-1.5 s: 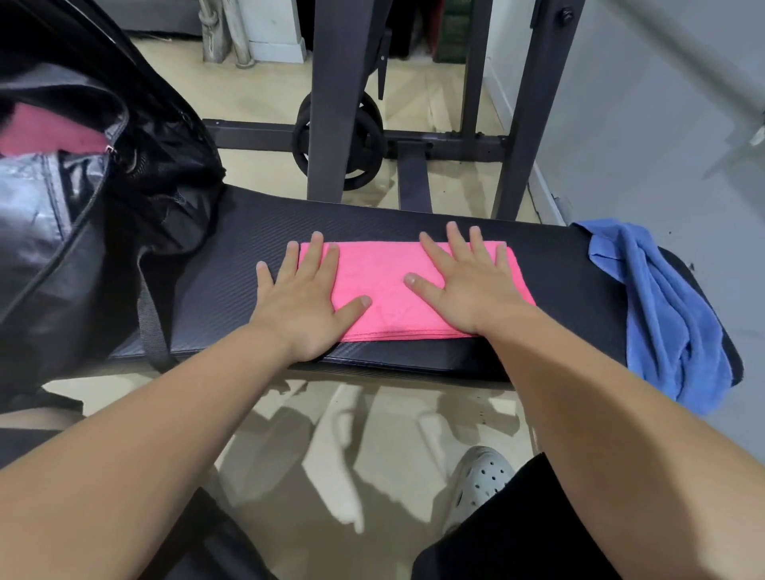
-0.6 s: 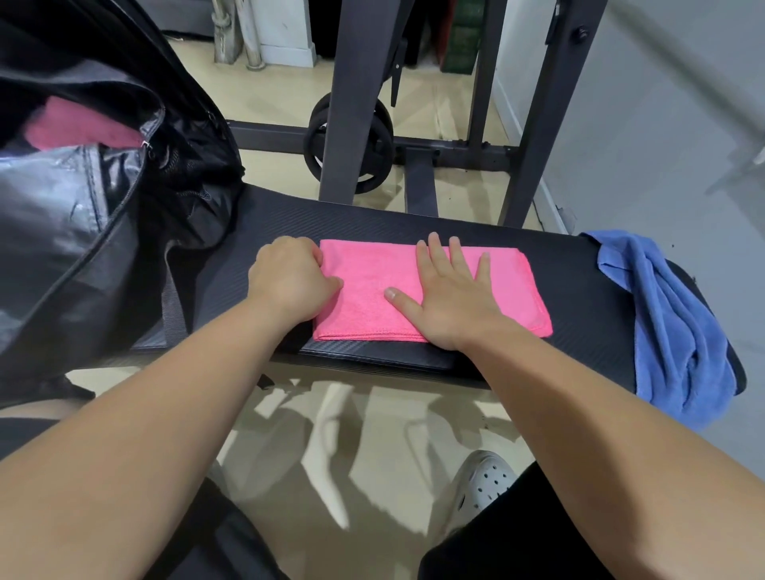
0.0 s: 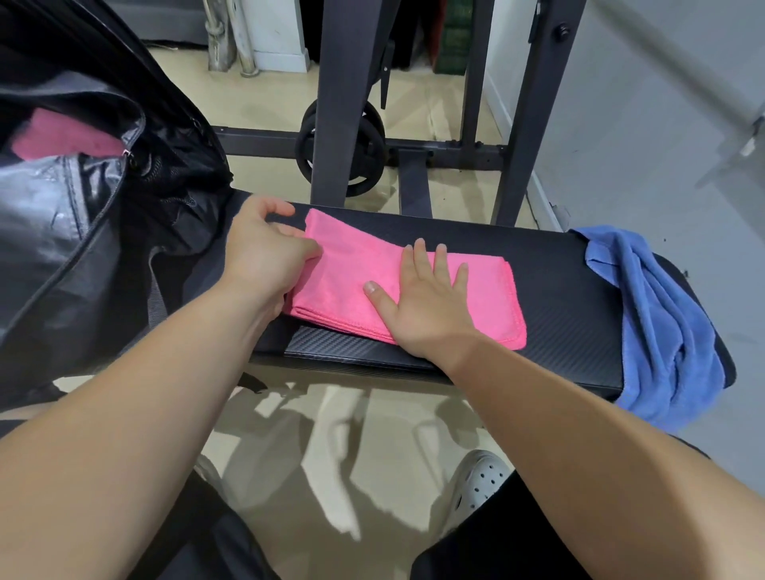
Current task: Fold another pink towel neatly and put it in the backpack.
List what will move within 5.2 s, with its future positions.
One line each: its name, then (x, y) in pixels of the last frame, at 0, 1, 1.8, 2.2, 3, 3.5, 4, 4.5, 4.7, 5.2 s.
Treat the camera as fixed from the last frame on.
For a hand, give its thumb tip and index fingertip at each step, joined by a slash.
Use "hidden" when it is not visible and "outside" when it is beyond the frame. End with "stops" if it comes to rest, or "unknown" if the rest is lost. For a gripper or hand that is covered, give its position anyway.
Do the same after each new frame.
pink towel: (403, 287) (459, 301) (444, 299) (410, 311) (397, 319) (395, 295) (394, 302) (391, 313) (395, 312) (378, 305)
left hand: (317, 253)/(294, 214) (448, 259)/(455, 245) (471, 324)/(422, 259) (406, 300)/(364, 252) (382, 330)/(377, 269) (379, 278)/(374, 254) (397, 328)/(383, 258) (380, 307)/(381, 260) (373, 286)/(373, 248) (367, 274)/(360, 238)
right hand: (370, 281)/(409, 244) (480, 277)/(495, 280) (438, 279)/(432, 249) (414, 319)/(449, 303) (417, 333)/(417, 236) (429, 280)/(427, 253) (407, 339)/(416, 292) (397, 274)/(398, 243) (402, 284)/(406, 248) (380, 288)/(396, 247)

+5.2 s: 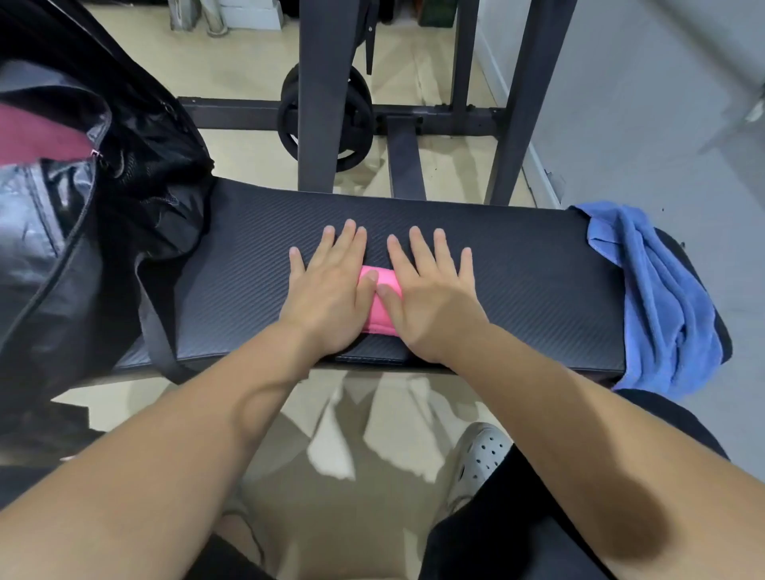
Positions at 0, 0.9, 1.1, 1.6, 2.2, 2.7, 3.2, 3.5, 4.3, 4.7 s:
pink towel: (380, 299) (332, 315) (172, 204) outside outside outside (379, 114) (315, 240) (316, 296) (296, 280)
black backpack: (86, 197) (86, 197) (33, 187) (87, 204) (203, 201) (321, 193) (329, 220) (337, 222) (352, 241) (349, 227)
left hand: (367, 269)/(358, 228) (243, 252)/(229, 230) (7, 184)/outside (44, 286)/outside (250, 307)/(243, 311) (420, 322)/(419, 261) (239, 332)/(241, 291) (238, 332)/(258, 305) (236, 344)/(257, 335) (240, 328)/(256, 308)
right hand: (382, 282)/(395, 237) (325, 309)/(348, 290) (195, 211)/(213, 185) outside outside outside (395, 123)/(405, 85) (304, 217)/(334, 216) (342, 298)/(295, 292) (341, 281)/(317, 283)

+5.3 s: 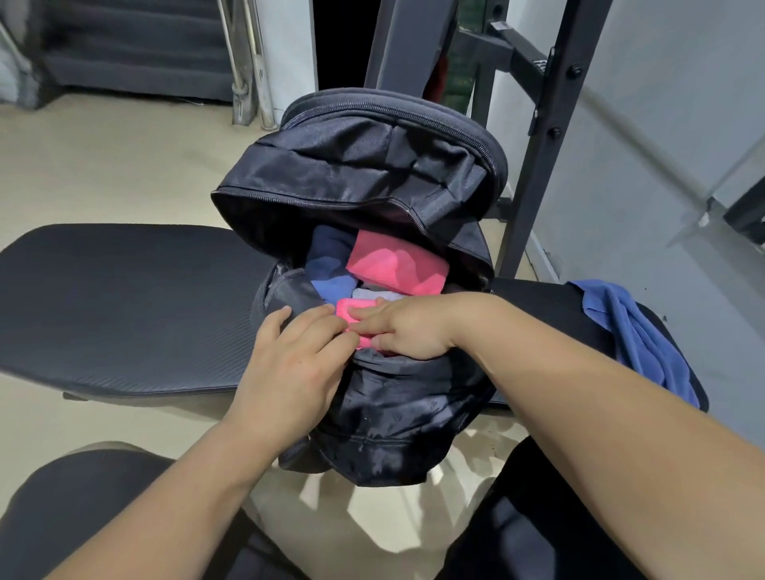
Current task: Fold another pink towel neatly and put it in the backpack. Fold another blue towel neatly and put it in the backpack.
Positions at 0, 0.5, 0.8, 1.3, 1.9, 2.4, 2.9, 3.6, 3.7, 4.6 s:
pink towel: (356, 316) (121, 259) stops
black backpack: (371, 287) (363, 283) (357, 281) (288, 264) (168, 253) (164, 240) stops
blue towel: (639, 341) (639, 341) (639, 341) (639, 341) (639, 341) (639, 341) (672, 354) (590, 370) (583, 390) (576, 546)
left hand: (338, 355)/(349, 339) (360, 371)/(369, 338) (405, 366)/(401, 343) (288, 321)/(272, 318) (137, 300)/(113, 302) (315, 315)/(299, 281) (483, 350)/(470, 312) (474, 369)/(462, 314) (451, 378)/(446, 328) (435, 361)/(444, 358)
right hand: (368, 344)/(343, 327) (462, 258)/(466, 246) (440, 249)/(446, 223) (323, 219)/(343, 200) (150, 210)/(182, 193) (341, 254)/(355, 235) (543, 311)/(566, 303) (499, 350)/(482, 335) (488, 358)/(467, 344) (436, 400)/(445, 395)

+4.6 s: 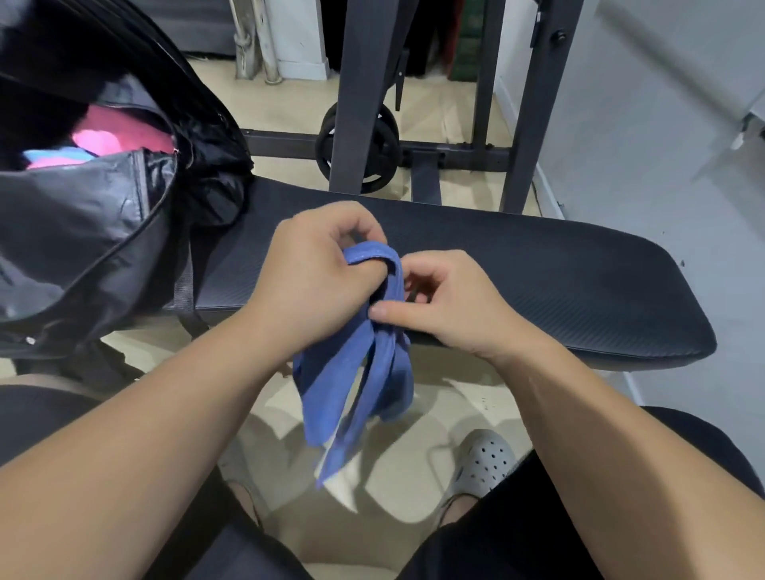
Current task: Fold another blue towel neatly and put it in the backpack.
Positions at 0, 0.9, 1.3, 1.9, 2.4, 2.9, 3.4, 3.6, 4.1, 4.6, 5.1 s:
blue towel: (359, 347) (382, 347) (416, 301) (425, 272) (405, 275) (421, 270) (430, 274) (434, 270) (439, 274) stops
left hand: (371, 263)/(378, 257) (283, 240)/(262, 266) (314, 225)/(297, 253) (336, 180)/(317, 182) (472, 270)/(454, 230) (475, 275)/(456, 233) (477, 274)/(458, 233) (528, 287)/(513, 239) (551, 315)/(535, 266) stops
right hand: (375, 310)/(388, 306) (476, 350)/(490, 342) (491, 259)/(536, 273) (484, 205)/(507, 204) (583, 218)/(584, 239) (567, 214)/(570, 212) (591, 244)/(584, 237) (589, 233)/(586, 202) (602, 265)/(607, 255) (615, 287)/(605, 254) (630, 290)/(610, 258)

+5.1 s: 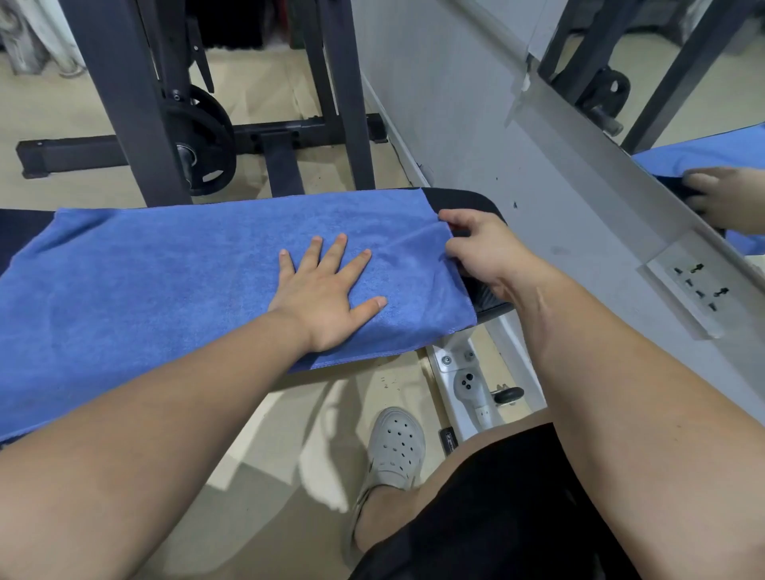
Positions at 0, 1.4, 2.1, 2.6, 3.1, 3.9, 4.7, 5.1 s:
blue towel: (239, 293) (246, 282) (237, 277) (244, 276) (241, 273) (221, 271) (156, 294) (263, 273)
left hand: (383, 296)/(366, 246) (2, 293)/outside (43, 279)/(64, 272) (71, 332)/(33, 342) (80, 352)/(78, 330) outside outside (206, 311)/(229, 290)
right hand: (450, 251)/(426, 224) (125, 277)/(127, 246) (114, 254)/(60, 248) (107, 237)/(145, 234) (86, 256)/(138, 266) (105, 204)/(112, 217) (76, 188)/(85, 189) (236, 181)/(249, 194)

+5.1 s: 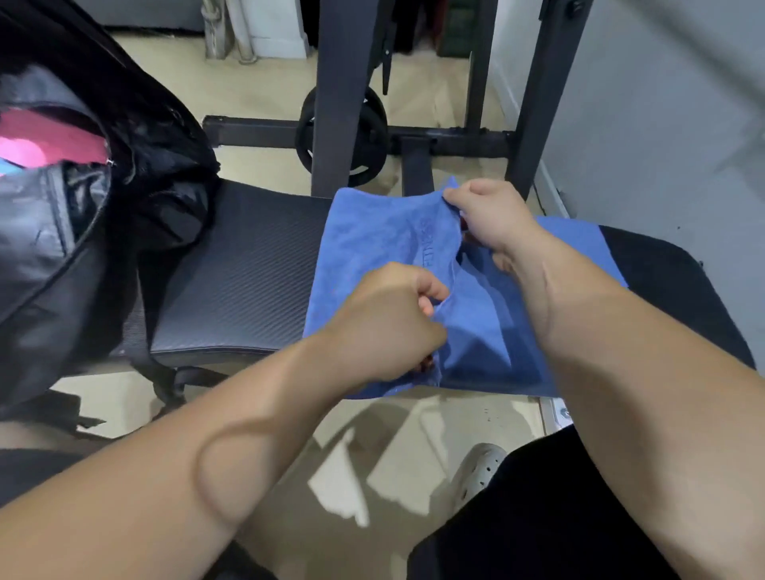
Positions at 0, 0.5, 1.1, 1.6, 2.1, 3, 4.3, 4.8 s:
blue towel: (466, 293) (477, 296) (485, 300) (465, 302) (366, 290) (351, 288) (363, 292) (349, 284)
left hand: (422, 323)/(444, 307) (450, 348)/(471, 338) (454, 271)/(441, 242) (420, 305)/(371, 237) (304, 301)/(260, 236) (367, 378)/(352, 368) (402, 366)/(380, 373) (400, 356)/(372, 366)
right hand: (445, 193)/(461, 210) (474, 239)/(451, 214) (488, 218)/(499, 201) (413, 259)/(442, 211) (346, 259)/(367, 216) (353, 258)/(367, 223) (384, 249)/(383, 240) (387, 223)/(390, 191)

